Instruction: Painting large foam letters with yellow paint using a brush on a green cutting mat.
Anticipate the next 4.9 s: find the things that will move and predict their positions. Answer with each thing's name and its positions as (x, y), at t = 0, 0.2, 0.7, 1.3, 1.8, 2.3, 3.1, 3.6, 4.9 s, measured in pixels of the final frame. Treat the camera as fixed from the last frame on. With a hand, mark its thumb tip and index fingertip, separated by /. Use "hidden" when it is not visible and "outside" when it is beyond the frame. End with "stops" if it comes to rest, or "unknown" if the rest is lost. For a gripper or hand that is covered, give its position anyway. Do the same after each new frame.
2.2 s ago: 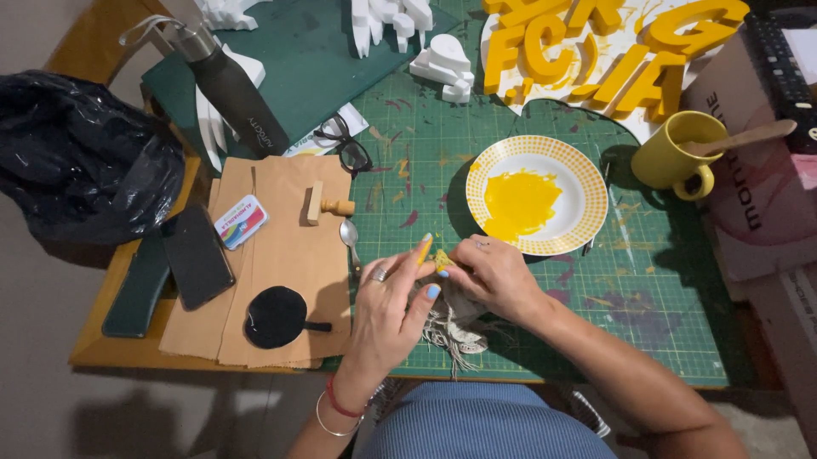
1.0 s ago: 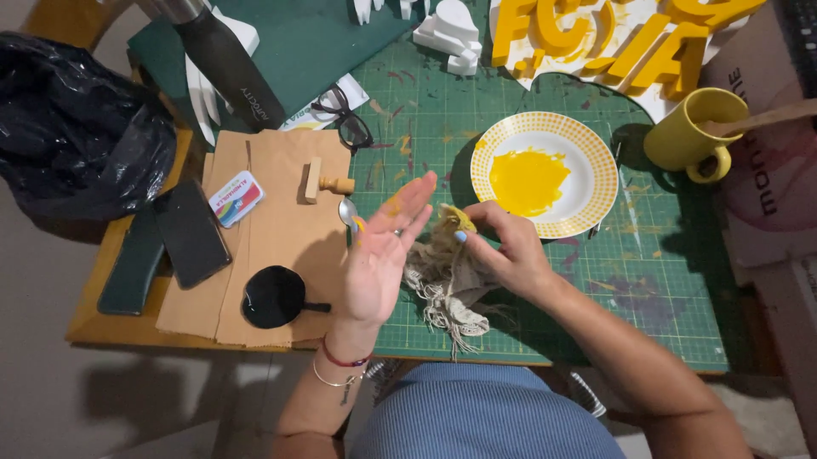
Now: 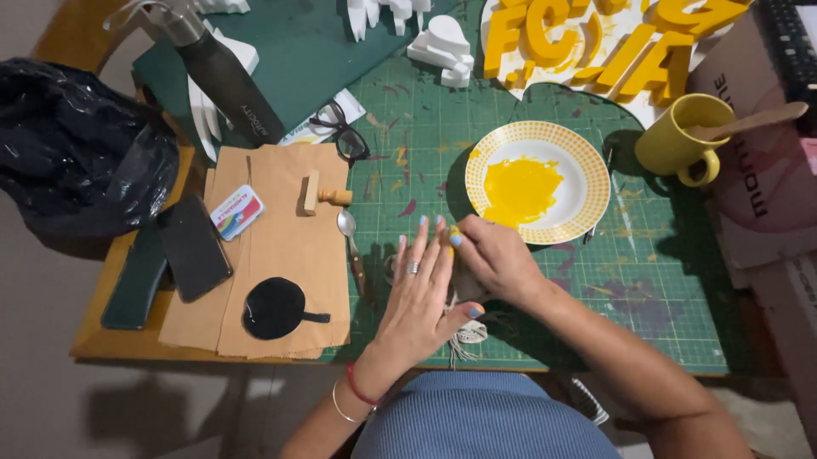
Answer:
paint-stained fringed rag: (465, 291) (460, 323) (461, 321) (464, 298) (459, 310) (462, 292) (453, 294) (454, 316) (447, 302)
left hand: (489, 313)/(453, 231) (482, 300)/(443, 227) (482, 302)/(447, 232) (465, 304)/(449, 232) (457, 297)/(441, 220) (450, 321)/(450, 240) (436, 317)/(416, 229) (443, 302)/(420, 228) (398, 251)/(443, 201)
right hand: (458, 242)/(458, 242) (445, 265)/(451, 266) (445, 254)/(455, 256) (460, 236)/(455, 234) (438, 265)/(433, 266) (459, 235)/(448, 223) (462, 245)/(448, 228) (437, 274)/(430, 252) (449, 260)/(437, 246)

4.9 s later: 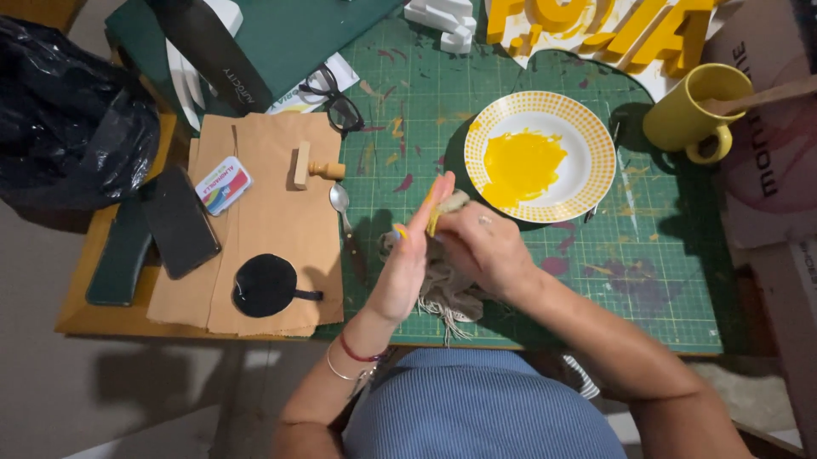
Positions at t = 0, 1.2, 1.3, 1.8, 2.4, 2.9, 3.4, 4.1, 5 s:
paint-stained fringed rag: (443, 280) (447, 278) (449, 278) (454, 277) (446, 277) (434, 267) (431, 266) (423, 268) (425, 274)
black smartphone: (179, 221) (179, 221) (179, 221) (179, 221) (179, 221) (179, 221) (181, 207) (190, 203) (199, 202)
ink pad tin with colorful label: (223, 185) (223, 185) (223, 185) (223, 185) (223, 185) (223, 185) (223, 185) (242, 170) (270, 177)
left hand: (393, 228)/(442, 175) (443, 222)/(467, 181) (444, 224)/(462, 184) (451, 241)/(457, 209) (425, 241)/(424, 235) (273, 205)/(244, 174) (207, 212)/(142, 186) (172, 212)/(136, 167) (228, 180)/(174, 139)
right hand: (446, 237)/(435, 223) (449, 228)/(450, 219) (451, 225)/(449, 217) (448, 222)/(441, 215) (445, 228)/(447, 219) (450, 221)/(436, 198) (441, 227)/(434, 195) (438, 235)/(428, 205) (439, 236)/(428, 206)

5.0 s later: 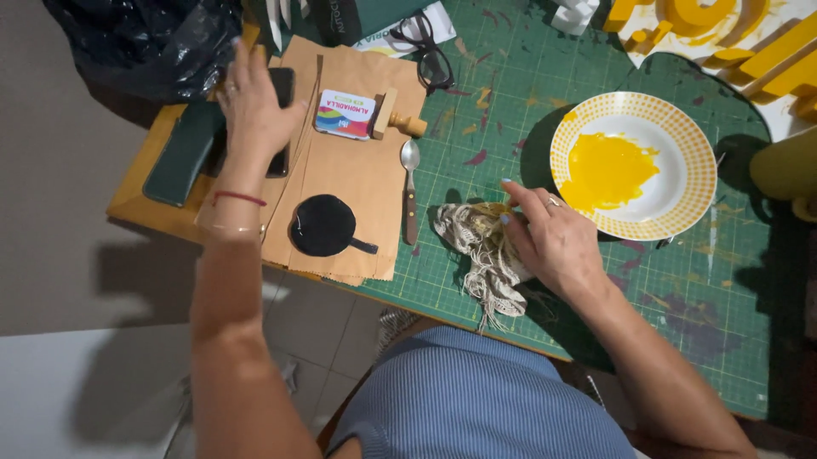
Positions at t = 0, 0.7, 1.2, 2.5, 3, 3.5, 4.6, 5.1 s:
paint-stained fringed rag: (485, 252) (485, 251) (485, 252) (486, 251) (494, 251) (501, 249) (596, 306) (746, 294)
black smartphone: (273, 121) (269, 130) (267, 119) (318, 103) (310, 102) stops
ink pad tin with colorful label: (345, 113) (322, 72) (342, 68) stops
left hand: (304, 106)/(262, 49) (295, 70)/(276, 17) (293, 136)/(230, 80) (347, 131)/(282, 60) (388, 136)/(339, 65) (480, 226)/(504, 201) (543, 289)/(561, 238) (540, 285)/(552, 247)
right hand: (511, 217)/(509, 183) (509, 217)/(508, 182) (509, 217)/(508, 183) (498, 231)/(508, 186) (513, 230)/(509, 211) (518, 237)/(518, 212) (611, 323)/(612, 290) (743, 299)/(773, 272)

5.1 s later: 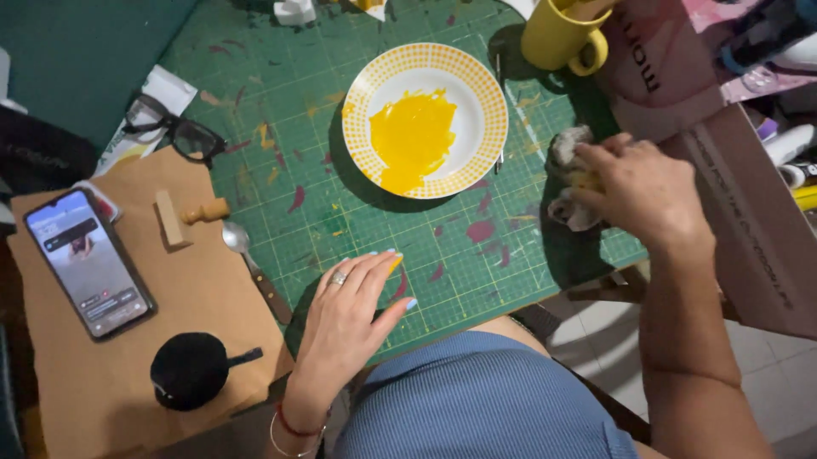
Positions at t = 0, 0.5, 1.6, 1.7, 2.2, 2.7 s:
paint-stained fringed rag: (574, 181) (592, 180) stops
yellow mug: (563, 32) (563, 32) (553, 55) stops
wooden-handled paintbrush: (590, 6) (590, 6) (613, 32) (611, 47) (592, 26) (578, 18)
left hand: (409, 299)/(397, 258) (384, 317)/(378, 270) (436, 188)/(437, 154) (454, 180)/(454, 150) (513, 221)/(502, 199) (516, 181)/(503, 160)
right hand: (573, 188)/(582, 149) (607, 87)/(616, 64) (567, 88)/(572, 102) (563, 92)/(569, 107) (614, 0)/outside (598, 3)/outside

